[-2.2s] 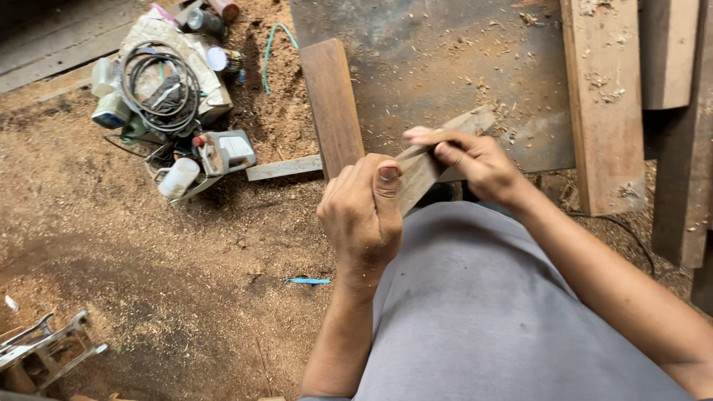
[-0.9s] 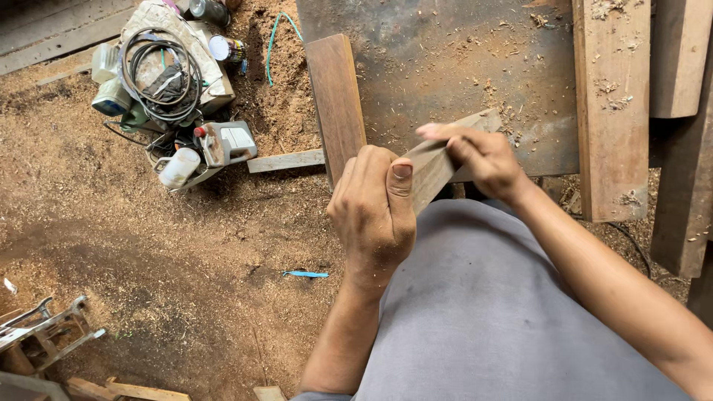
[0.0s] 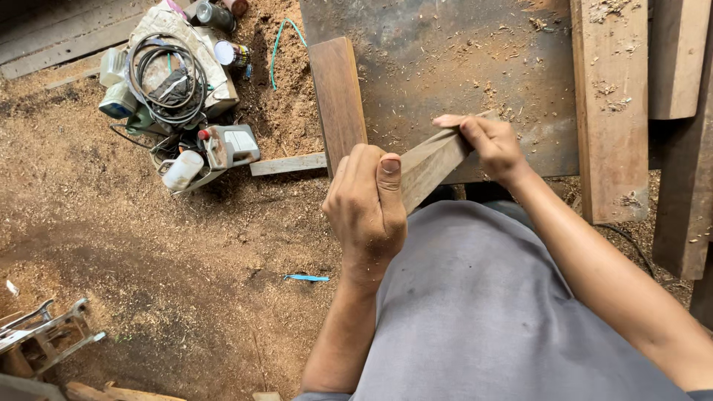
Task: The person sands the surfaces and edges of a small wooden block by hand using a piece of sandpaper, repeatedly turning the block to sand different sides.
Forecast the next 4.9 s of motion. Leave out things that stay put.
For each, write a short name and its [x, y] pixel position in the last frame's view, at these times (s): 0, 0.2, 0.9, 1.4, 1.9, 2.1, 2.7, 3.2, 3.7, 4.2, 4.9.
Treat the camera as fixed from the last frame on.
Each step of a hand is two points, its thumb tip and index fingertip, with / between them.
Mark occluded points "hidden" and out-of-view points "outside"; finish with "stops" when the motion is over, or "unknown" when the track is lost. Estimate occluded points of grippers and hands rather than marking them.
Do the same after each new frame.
long pale wooden block: [427, 166] [420, 173] [421, 167] [420, 169] [421, 160] [406, 176] [421, 158] [439, 139] [396, 173] [407, 162] [429, 170]
dark brown sandpaper piece: [462, 136] [429, 164] [446, 146] [446, 141] [460, 134] [417, 173] [485, 134] [408, 181] [430, 155] [449, 133] hidden
left hand: [387, 153]/[389, 173] [390, 151]/[392, 170] [380, 154]/[388, 172] [378, 151]/[384, 157] [373, 149]/[384, 160] [371, 148]/[384, 160] [386, 154]/[391, 165] [368, 144]/[379, 153] [348, 149]/[371, 157] [353, 144]/[374, 152] [446, 151]/[428, 151]
right hand: [463, 118]/[440, 122] [443, 150]/[416, 153] [441, 129]/[418, 129] [438, 121]/[419, 120] [459, 117]/[438, 103] [439, 181]/[411, 154] [492, 122]/[475, 113] [418, 194]/[393, 151] [440, 171]/[414, 150] [456, 132]/[435, 118] [443, 159]/[440, 135]

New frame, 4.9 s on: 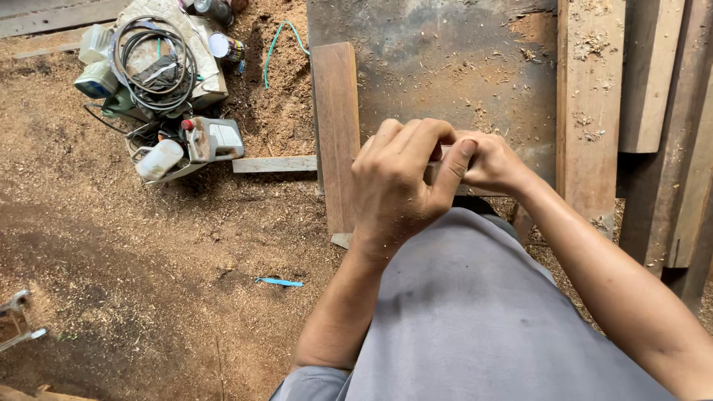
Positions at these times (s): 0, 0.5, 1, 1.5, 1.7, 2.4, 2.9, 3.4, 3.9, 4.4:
long pale wooden block: [435, 172] [478, 159] [503, 191] [549, 204] [495, 198] [419, 226] [476, 192] [484, 194] [498, 202] [516, 191]
dark brown sandpaper piece: hidden hidden [494, 169] [651, 220] [515, 235] [406, 197] [468, 211] [448, 230] [502, 197] [560, 161]
left hand: [470, 141]/[450, 143] [473, 200]/[467, 138] [450, 186]/[472, 147] [460, 211]/[462, 172] [449, 190]/[452, 167] [421, 255]/[450, 160] [458, 253]/[476, 175] [469, 249]/[492, 164] [499, 235]/[505, 156] [552, 230]/[519, 135]
right hand: [441, 168]/[439, 147] [470, 174]/[471, 152] [479, 201]/[482, 180] [599, 224]/[583, 179] [497, 239]/[481, 211] [436, 201]/[400, 163] [435, 235]/[430, 215] [441, 247]/[424, 244] [548, 175]/[545, 155] [586, 150]/[549, 141]

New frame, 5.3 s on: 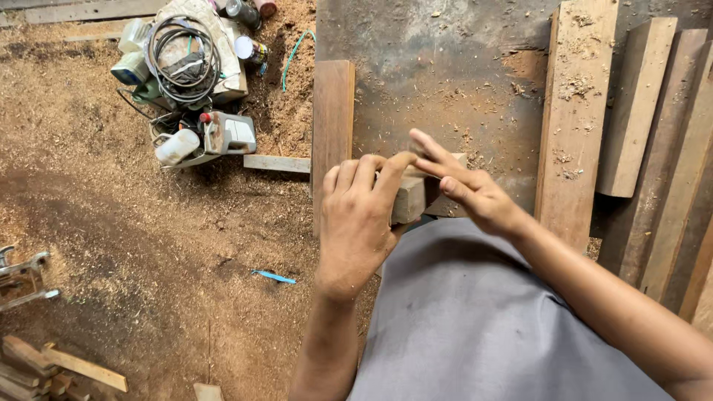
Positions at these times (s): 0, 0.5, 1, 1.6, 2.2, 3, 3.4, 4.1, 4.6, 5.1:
long pale wooden block: [414, 195] [410, 177] [405, 176] [399, 175] [401, 170] [404, 176] [407, 176] [404, 175] [412, 188] [433, 177]
dark brown sandpaper piece: [448, 179] [429, 180] [430, 168] [419, 182] [421, 178] [427, 184] [430, 182] [427, 183] [422, 179] [458, 158]
left hand: [408, 215]/[410, 150] [410, 204]/[407, 134] [413, 212]/[389, 136] [357, 151]/[370, 164] [359, 157]/[369, 166] [386, 175]/[387, 180] [387, 175]/[388, 180] [384, 169]/[386, 174] [400, 177]/[404, 179] [424, 173]/[421, 173]
right hand: [443, 188]/[417, 167] [434, 212]/[422, 145] [424, 197]/[415, 131] [415, 205]/[407, 141] [421, 207]/[412, 149] [434, 209]/[405, 159] [436, 210]/[409, 157] [435, 217]/[410, 158] [441, 190]/[423, 154] [465, 168]/[448, 132]

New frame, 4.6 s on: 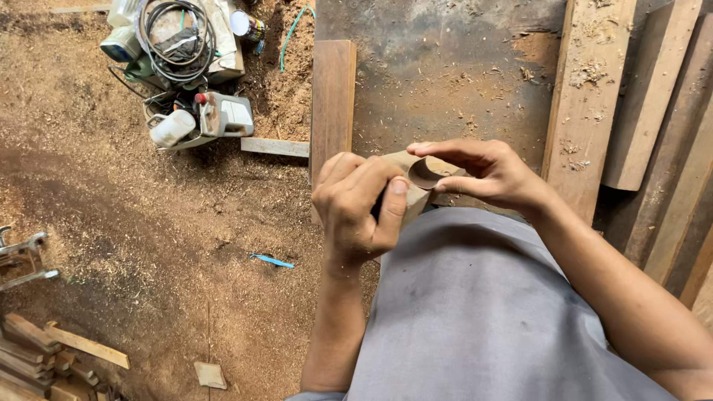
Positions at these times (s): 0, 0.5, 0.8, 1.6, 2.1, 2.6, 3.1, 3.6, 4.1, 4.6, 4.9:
long pale wooden block: [410, 187] [432, 177] [407, 182] [394, 172] [388, 171] [373, 175] [349, 180] [357, 182] [352, 185] stops
dark brown sandpaper piece: [423, 174] [462, 151] [439, 164] [424, 160] [420, 164] [429, 151] [422, 165] [426, 167] [403, 191] [410, 186] [401, 188]
left hand: [398, 176]/[402, 178] [422, 172]/[419, 172] [376, 165]/[378, 173] [354, 135]/[362, 144] [348, 137]/[358, 146] [332, 149]/[343, 156] [306, 171]/[322, 176] [304, 182]/[323, 185] [316, 197]/[329, 200] stops
right hand: [444, 185]/[425, 148] [469, 162]/[452, 123] [441, 194]/[422, 137] [421, 192]/[420, 127] [424, 185]/[421, 132] [429, 182]/[426, 123] [423, 187]/[416, 134] [425, 187]/[422, 139] [408, 212]/[398, 158] [420, 207]/[406, 171] [415, 208]/[403, 161]

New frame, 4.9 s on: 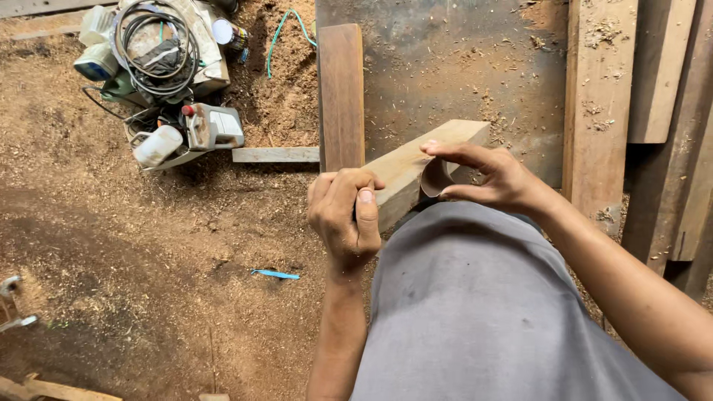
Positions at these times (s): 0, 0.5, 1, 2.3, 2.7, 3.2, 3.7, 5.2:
long pale wooden block: [403, 175] [402, 172] [401, 172] [393, 179] [388, 183] [389, 184] [384, 182] [421, 165]
dark brown sandpaper piece: [435, 177] [440, 168] [449, 178] [455, 154] [457, 151] [442, 150] [429, 171] [443, 172]
left hand: [366, 190]/[375, 192] [368, 183]/[377, 187] [372, 178]/[380, 182] [364, 186]/[375, 187] [359, 187]/[369, 189] [356, 189]/[369, 192] [354, 185]/[366, 188] [402, 196]/[404, 195]
right hand: [450, 195]/[435, 149] [441, 193]/[428, 141] [451, 170]/[442, 145] [456, 182]/[460, 169] [460, 169]/[469, 136] [449, 171]/[441, 128] [447, 188]/[435, 144] [452, 195]/[428, 142]

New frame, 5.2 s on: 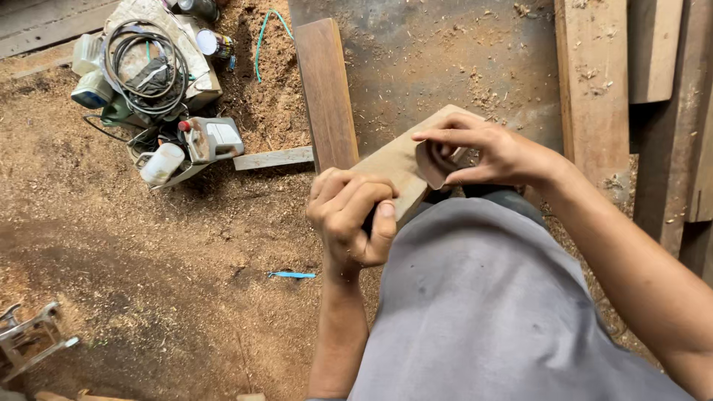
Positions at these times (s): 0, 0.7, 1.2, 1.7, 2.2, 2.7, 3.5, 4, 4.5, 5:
long pale wooden block: [401, 167] [402, 171] [393, 170] [393, 169] [398, 170] [397, 166] [401, 155] [398, 153] [396, 155] [412, 158]
dark brown sandpaper piece: [431, 165] [436, 161] [426, 170] [429, 162] [449, 151] [431, 160] [448, 124] [437, 117] [414, 141] [447, 121]
left hand: [385, 202]/[388, 200] [397, 203]/[397, 198] [378, 190]/[379, 189] [360, 183]/[366, 182] [373, 185]/[379, 183] [366, 183]/[373, 178] [354, 174]/[367, 171] [344, 170]/[361, 171] [358, 171]/[371, 170] [458, 210]/[395, 158]
right hand: [444, 187]/[411, 136] [450, 186]/[421, 141] [444, 190]/[416, 142] [439, 185]/[412, 135] [453, 175]/[433, 124] [448, 165]/[433, 126] [463, 139]/[445, 113] [439, 126]/[428, 118] [423, 161]/[411, 137] [448, 136]/[436, 115]

